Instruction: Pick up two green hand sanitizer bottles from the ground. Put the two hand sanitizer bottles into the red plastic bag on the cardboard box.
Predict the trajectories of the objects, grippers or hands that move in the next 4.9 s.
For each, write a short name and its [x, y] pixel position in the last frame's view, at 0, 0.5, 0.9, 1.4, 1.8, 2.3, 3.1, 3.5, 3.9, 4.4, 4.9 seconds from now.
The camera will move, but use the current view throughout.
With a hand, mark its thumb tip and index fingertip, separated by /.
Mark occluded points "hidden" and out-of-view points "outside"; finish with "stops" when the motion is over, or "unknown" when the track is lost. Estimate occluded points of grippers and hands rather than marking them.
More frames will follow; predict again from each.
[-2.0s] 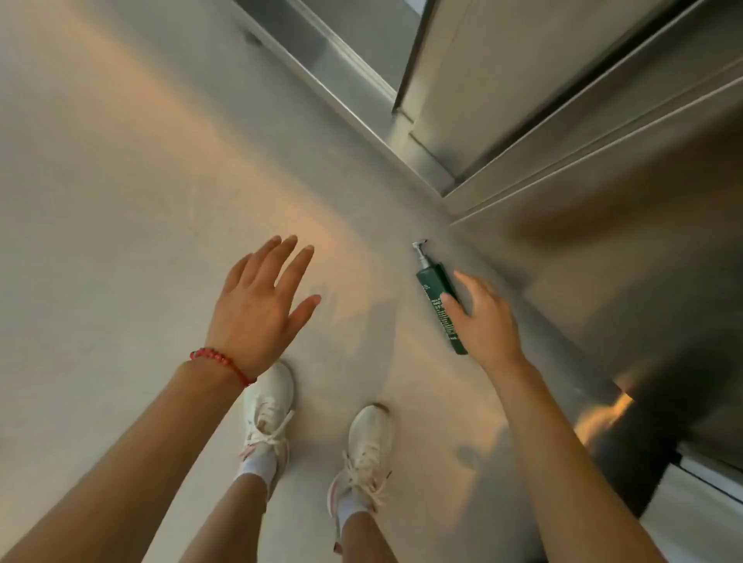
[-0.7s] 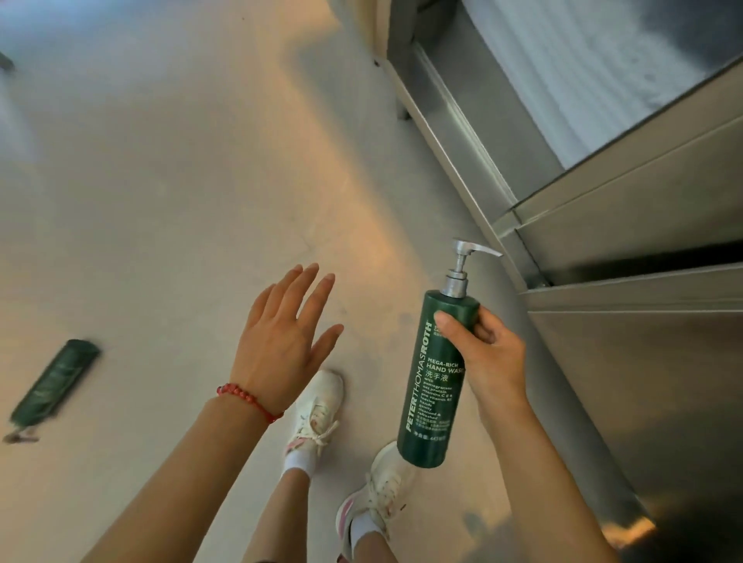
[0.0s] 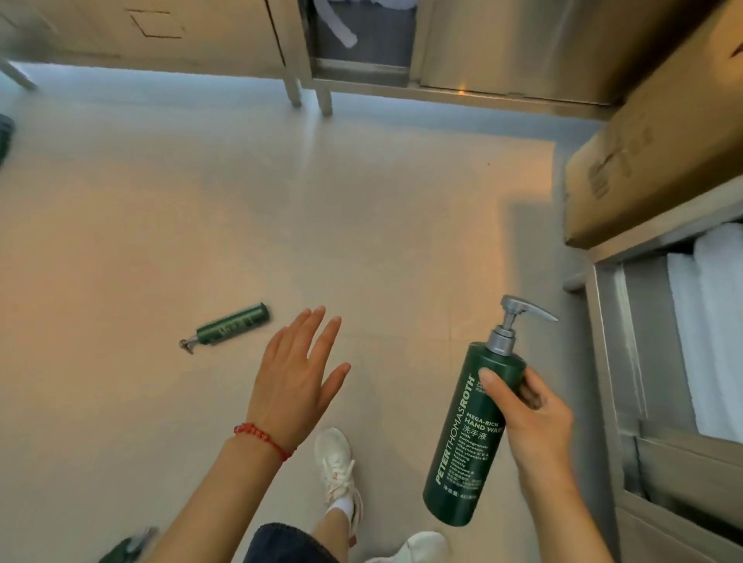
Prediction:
green pump bottle: [474, 427] [290, 282] [179, 214] [158, 247] [192, 266] [209, 275] outside outside outside outside outside
green pump bottle: [231, 325] [231, 325] [231, 325] [231, 325] [231, 325] [226, 324] outside outside outside outside outside
left hand: [349, 353]/[330, 327] [144, 293]/[145, 300] [71, 286]/[74, 299] [128, 325]/[114, 328] [193, 328]/[193, 348] [206, 323]/[207, 328] outside outside outside outside outside
right hand: [477, 378]/[491, 358] [282, 248]/[285, 221] [162, 197]/[155, 175] [143, 237]/[138, 230] [176, 262]/[172, 259] [192, 270]/[191, 270] outside outside outside outside outside

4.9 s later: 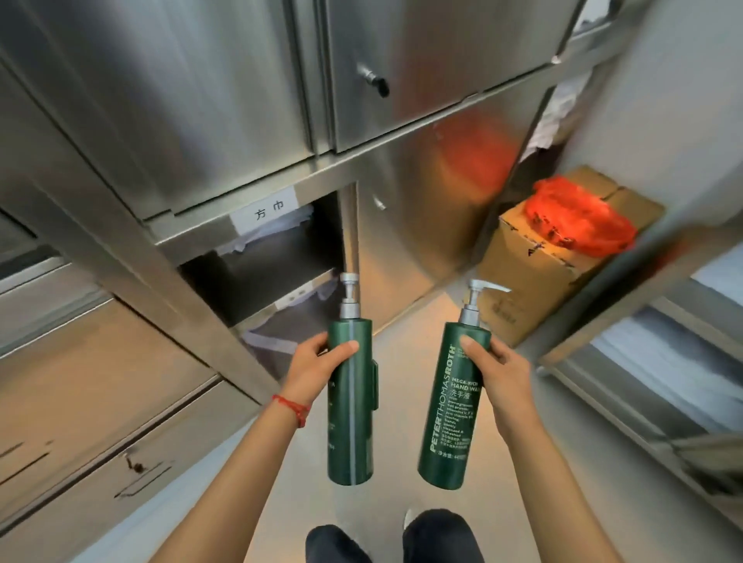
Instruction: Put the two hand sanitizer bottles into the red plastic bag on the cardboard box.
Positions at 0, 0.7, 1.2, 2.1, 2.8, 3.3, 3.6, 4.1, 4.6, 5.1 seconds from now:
green pump bottle: [455, 402] [598, 301] [605, 223] [621, 196] [617, 208] [615, 208] stops
green pump bottle: [351, 397] [514, 265] [551, 185] [594, 168] [596, 196] stops
left hand: [358, 342]/[355, 337] [536, 224]/[537, 217] [578, 155]/[581, 146] [606, 163]/[609, 143] [602, 193]/[604, 180] [599, 195]/[602, 181] [601, 190]/[609, 171] [594, 182]/[594, 172] [594, 195]/[593, 190] [593, 239]/[610, 223]
right hand: [459, 341]/[458, 338] [629, 240]/[633, 236] [634, 173]/[647, 168] [633, 168]/[658, 164] [614, 188]/[639, 183] [608, 190]/[637, 180] [612, 190]/[638, 184] [623, 191]/[639, 192] [613, 218]/[632, 217] [634, 268]/[659, 270]

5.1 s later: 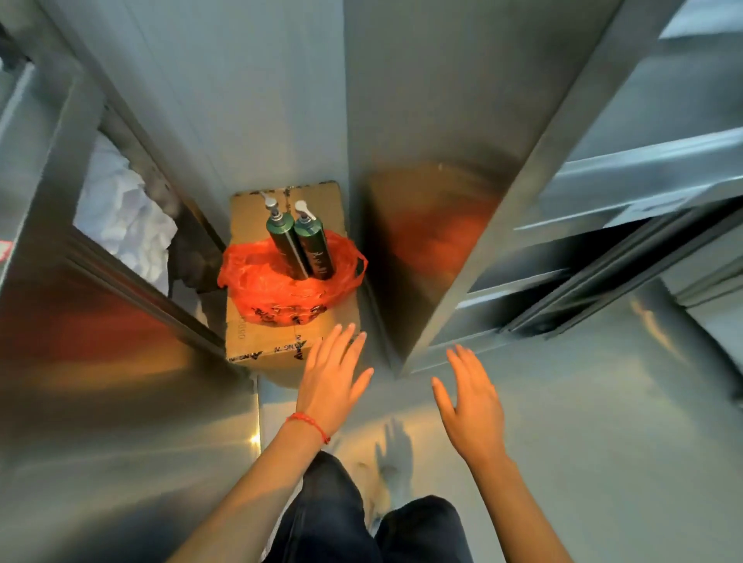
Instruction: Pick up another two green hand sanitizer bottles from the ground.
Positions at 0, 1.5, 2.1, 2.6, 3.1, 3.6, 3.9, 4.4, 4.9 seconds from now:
left hand: [365, 377]/[359, 340] outside outside outside outside outside outside outside outside
right hand: [433, 379]/[447, 350] outside outside outside outside outside outside outside outside

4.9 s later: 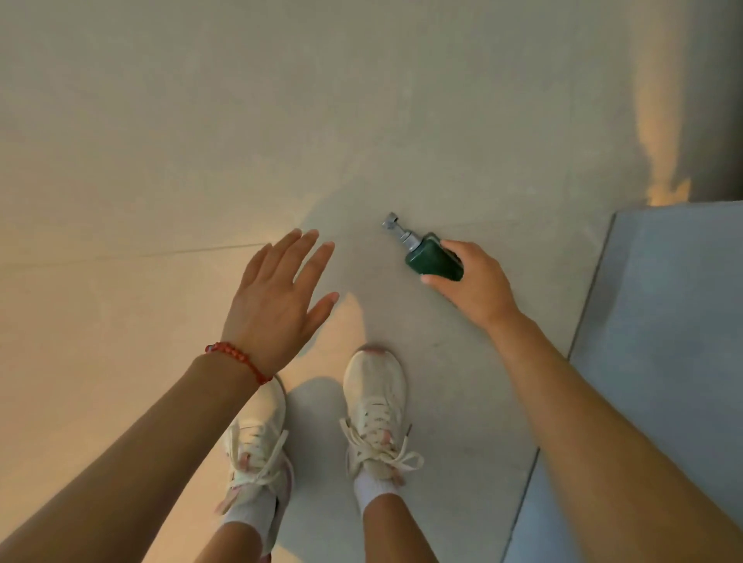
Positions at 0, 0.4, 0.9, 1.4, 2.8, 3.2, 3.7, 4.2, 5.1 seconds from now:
green pump bottle: [439, 262] [422, 311] [228, 432] hidden hidden hidden hidden outside outside
left hand: [335, 290]/[322, 250] [281, 291]/[266, 247] unknown
right hand: [422, 277]/[439, 243] [385, 270]/[394, 255] unknown

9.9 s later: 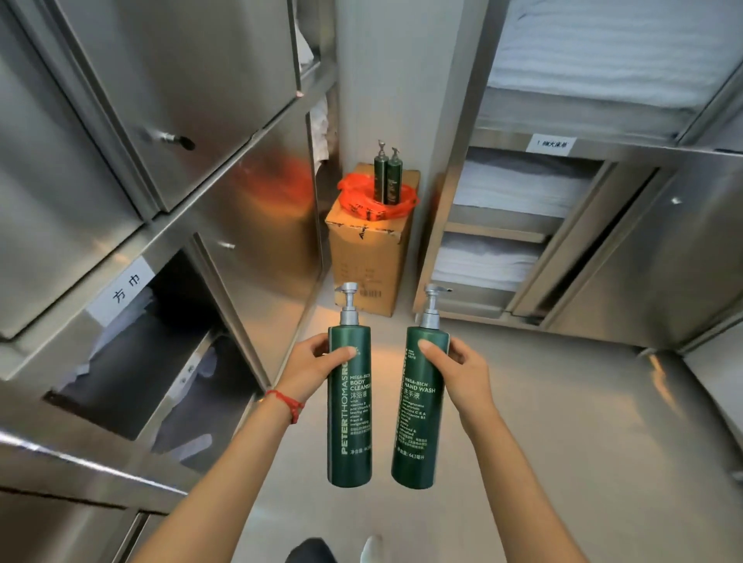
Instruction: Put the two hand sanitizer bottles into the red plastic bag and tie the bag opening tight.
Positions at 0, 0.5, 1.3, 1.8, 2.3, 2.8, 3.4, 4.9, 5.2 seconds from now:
green pump bottle: [420, 403] [405, 267] [405, 174] [394, 154] [391, 161] [389, 174] stops
green pump bottle: [348, 403] [355, 267] [369, 172] [365, 146] [367, 149] [371, 170] [373, 180] stops
left hand: [353, 350]/[353, 341] [359, 233]/[359, 223] [372, 151]/[370, 143] [368, 140]/[363, 126] [372, 148]/[365, 135] [372, 172]/[368, 160] [373, 181]/[371, 171] [369, 179]/[362, 167] [347, 181]/[341, 179]
right hand: [420, 344]/[421, 339] [406, 223]/[407, 220] [405, 144]/[408, 140] [394, 137]/[407, 128] [384, 157]/[398, 144] [379, 173]/[392, 158] [379, 177]/[392, 164] [384, 176]/[396, 171] [404, 184]/[410, 184]

